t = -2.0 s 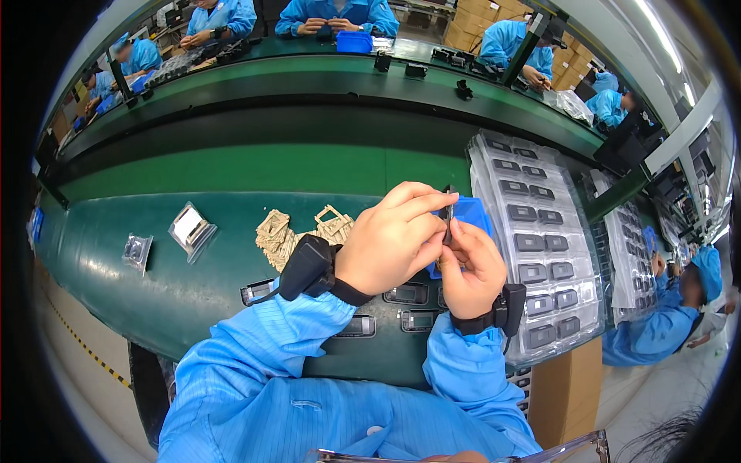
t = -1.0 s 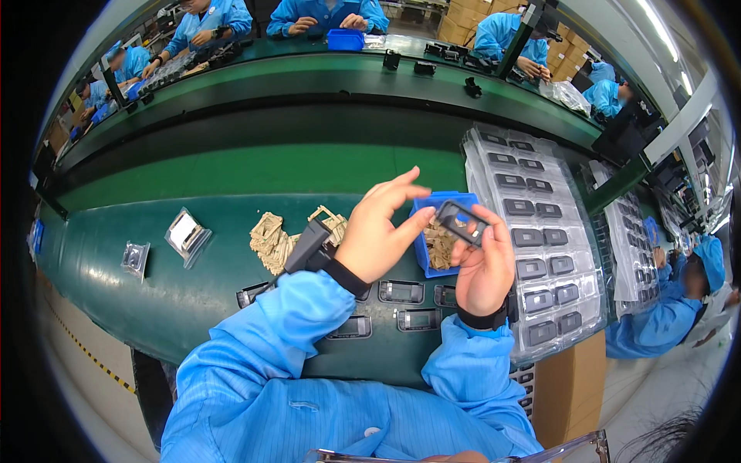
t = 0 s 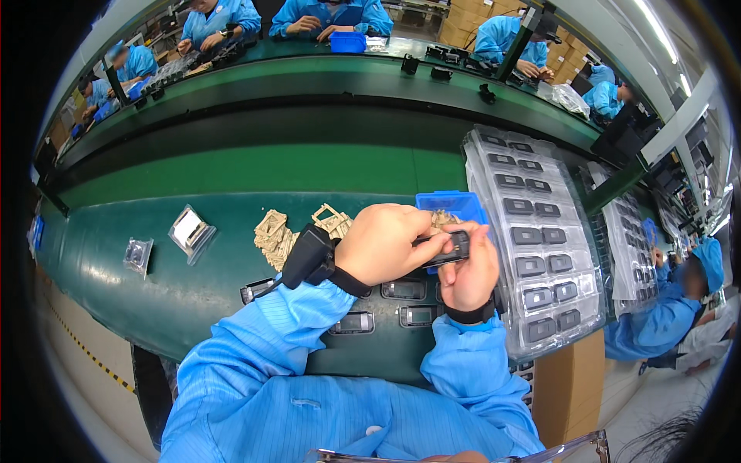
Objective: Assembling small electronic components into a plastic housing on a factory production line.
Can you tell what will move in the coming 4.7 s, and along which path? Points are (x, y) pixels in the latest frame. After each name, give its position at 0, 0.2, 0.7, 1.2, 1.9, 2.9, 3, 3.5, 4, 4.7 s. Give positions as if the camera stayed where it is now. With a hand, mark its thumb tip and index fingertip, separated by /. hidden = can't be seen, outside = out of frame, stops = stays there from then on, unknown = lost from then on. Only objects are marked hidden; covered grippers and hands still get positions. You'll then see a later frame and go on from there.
black plastic housing: (447, 249) (449, 263) (575, 266) (571, 157) hidden hidden hidden hidden hidden hidden
black plastic housing: (257, 291) (257, 291) (257, 291) (257, 291) (257, 291) (366, 241) (365, 248) (356, 257) (350, 261) (397, 231)
left hand: (441, 240)/(420, 236) (449, 257)/(427, 250) (369, 349)/(375, 327) (279, 363)/(281, 351) (289, 360)/(292, 346) (351, 241)/(349, 226) (349, 239)/(344, 227) (338, 249)/(337, 239) (338, 251)/(337, 241) (325, 237)/(322, 233)
right hand: (491, 226)/(452, 227) (490, 242)/(448, 238) (599, 286)/(592, 280) (577, 163)/(575, 159) (559, 155)/(557, 151) (384, 242)/(377, 226) (380, 252)/(375, 234) (365, 284)/(362, 252) (361, 295)/(355, 265) (412, 246)/(417, 218)

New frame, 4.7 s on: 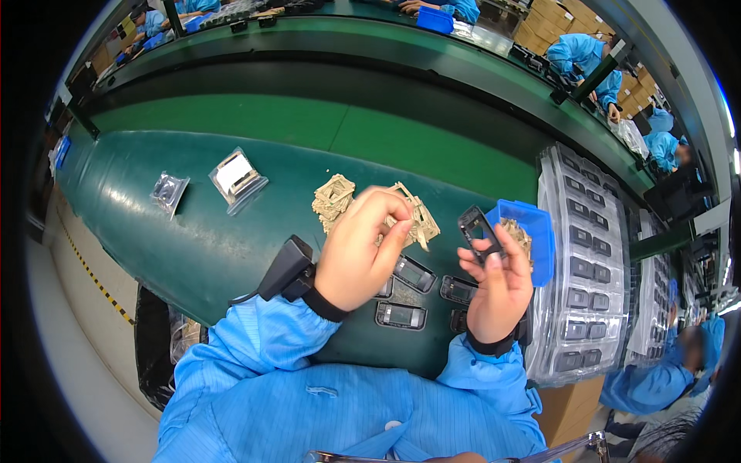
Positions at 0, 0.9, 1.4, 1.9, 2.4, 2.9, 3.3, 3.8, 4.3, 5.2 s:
black plastic housing: (480, 236) (444, 287) (445, 275) (435, 272) (439, 255) (437, 241) (433, 243) (465, 245) (446, 278) (358, 279)
left hand: (405, 224)/(404, 218) (440, 287)/(454, 267) (431, 278)/(413, 277) (427, 260)/(428, 244) (418, 246)/(419, 237) (425, 271)/(438, 262) (423, 271)/(432, 261) (404, 280)/(411, 271) (432, 277)/(450, 260) (356, 262)/(342, 258)
right hand: (490, 255)/(498, 226) (465, 280)/(454, 275) (438, 284)/(441, 247) (437, 275)/(446, 256) (445, 275)/(453, 251) (432, 284)/(442, 254) (431, 278)/(440, 259) (485, 251)/(482, 232) (461, 269)/(453, 265) (465, 248)/(455, 243)

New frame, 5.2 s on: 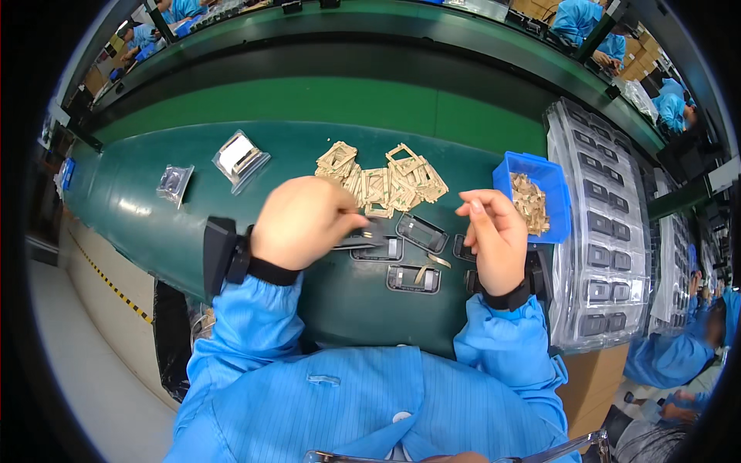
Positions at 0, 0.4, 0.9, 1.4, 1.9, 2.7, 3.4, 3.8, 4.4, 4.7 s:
black plastic housing: (359, 236) (288, 241) stops
black plastic housing: (377, 249) (377, 250) (434, 233) (451, 221) (432, 223) (449, 228) (448, 245) (434, 247) (437, 222) (439, 219)
left hand: (361, 227)/(347, 224) (363, 262)/(366, 231) (419, 244)/(442, 204) (423, 201)/(415, 197) (417, 208)/(415, 203) (422, 221)/(429, 195) (435, 238)/(442, 225) (428, 232)/(417, 234) (427, 217)/(427, 205) (425, 212)/(422, 201)
right hand: (474, 202)/(464, 198) (447, 212)/(439, 212) (457, 213)/(443, 202) (454, 226)/(456, 206) (429, 255)/(441, 205) (486, 218)/(465, 209) (481, 227)/(461, 227) (473, 220)/(448, 223) (451, 226)/(446, 201) (457, 223)/(455, 199)

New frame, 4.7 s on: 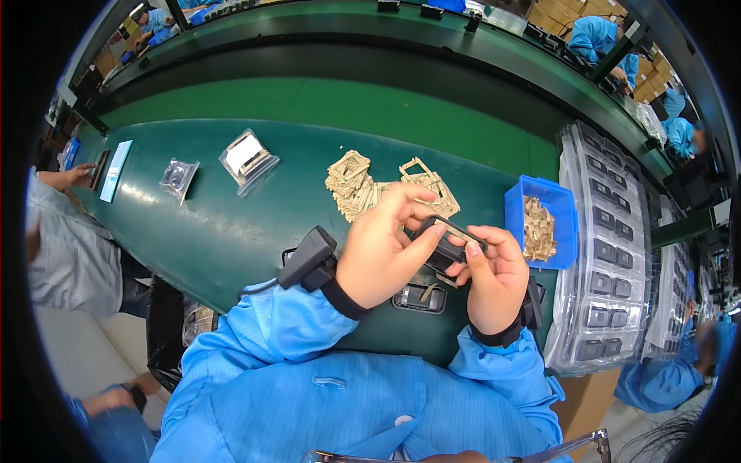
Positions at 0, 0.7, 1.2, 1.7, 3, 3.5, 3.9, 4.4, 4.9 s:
black plastic housing: (291, 258) (291, 258) hidden hidden hidden (302, 262) (383, 326) (406, 336) (577, 326)
black plastic housing: (452, 241) (452, 225) (492, 218) (461, 253) (436, 264) (465, 294) (394, 329) (408, 338) (571, 330)
left hand: (439, 233)/(437, 221) (439, 253)/(447, 238) (410, 232)/(415, 225) (442, 251)/(453, 218) (429, 208)/(419, 239) (308, 273)/(301, 236) (380, 340)/(385, 308) (396, 347)/(414, 306) (333, 298)/(335, 273)
right hand: (470, 246)/(469, 221) (449, 264)/(455, 228) (497, 252)/(506, 220) (477, 249)/(475, 240) (468, 238)/(447, 244) (475, 296)/(480, 282) (424, 324)/(425, 317) (415, 354)/(426, 322) (571, 343)/(589, 312)

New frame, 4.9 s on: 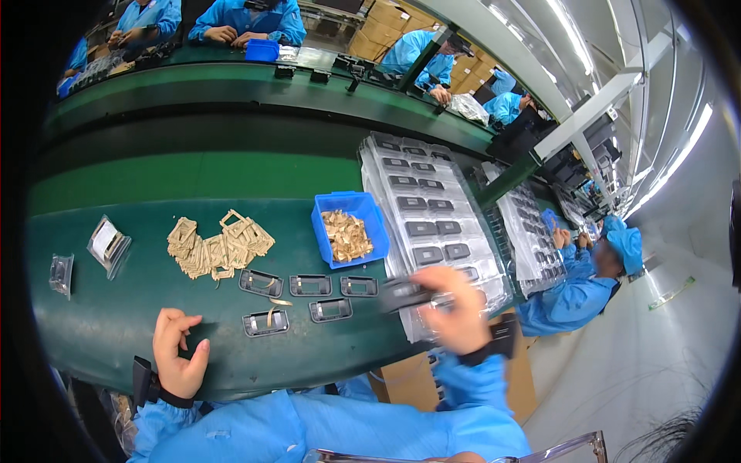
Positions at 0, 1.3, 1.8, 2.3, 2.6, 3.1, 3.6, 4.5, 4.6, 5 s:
left hand: (204, 347)/(196, 324) (229, 349)/(221, 328) (221, 291)/(208, 280) (255, 310)/(250, 307) (240, 296)/(235, 292) (263, 309)/(262, 304) (256, 281)/(260, 272) (342, 227)/(348, 217) (339, 226)/(345, 218) (284, 289)/(291, 281)
right hand: (418, 310)/(417, 278) (470, 193)/(463, 181) (303, 299)/(293, 278) (279, 301)/(277, 291) (279, 293)/(279, 291) (344, 262)/(349, 249) (291, 306)/(289, 297) (286, 310)/(292, 304) (285, 310)/(290, 305) (379, 228)/(378, 225)

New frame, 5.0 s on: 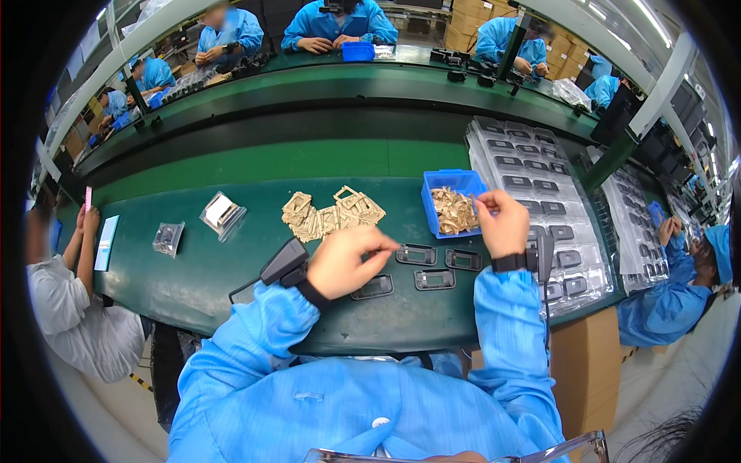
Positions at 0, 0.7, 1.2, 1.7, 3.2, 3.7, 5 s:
black plastic housing: (368, 254) (368, 254) (368, 254) (367, 257) (372, 231) (406, 218) (395, 252)
left hand: (386, 253)/(394, 247) (364, 274)/(373, 268) (364, 276)/(373, 269) (353, 260)/(362, 243) (357, 221)/(356, 215) (362, 253)/(365, 245) (375, 247)/(361, 247)
right hand: (482, 204)/(481, 202) (476, 195)/(468, 185) (467, 205)/(456, 200) (478, 196)/(466, 185) (378, 257)/(374, 221) (425, 207)/(415, 201) (386, 244)/(383, 235)

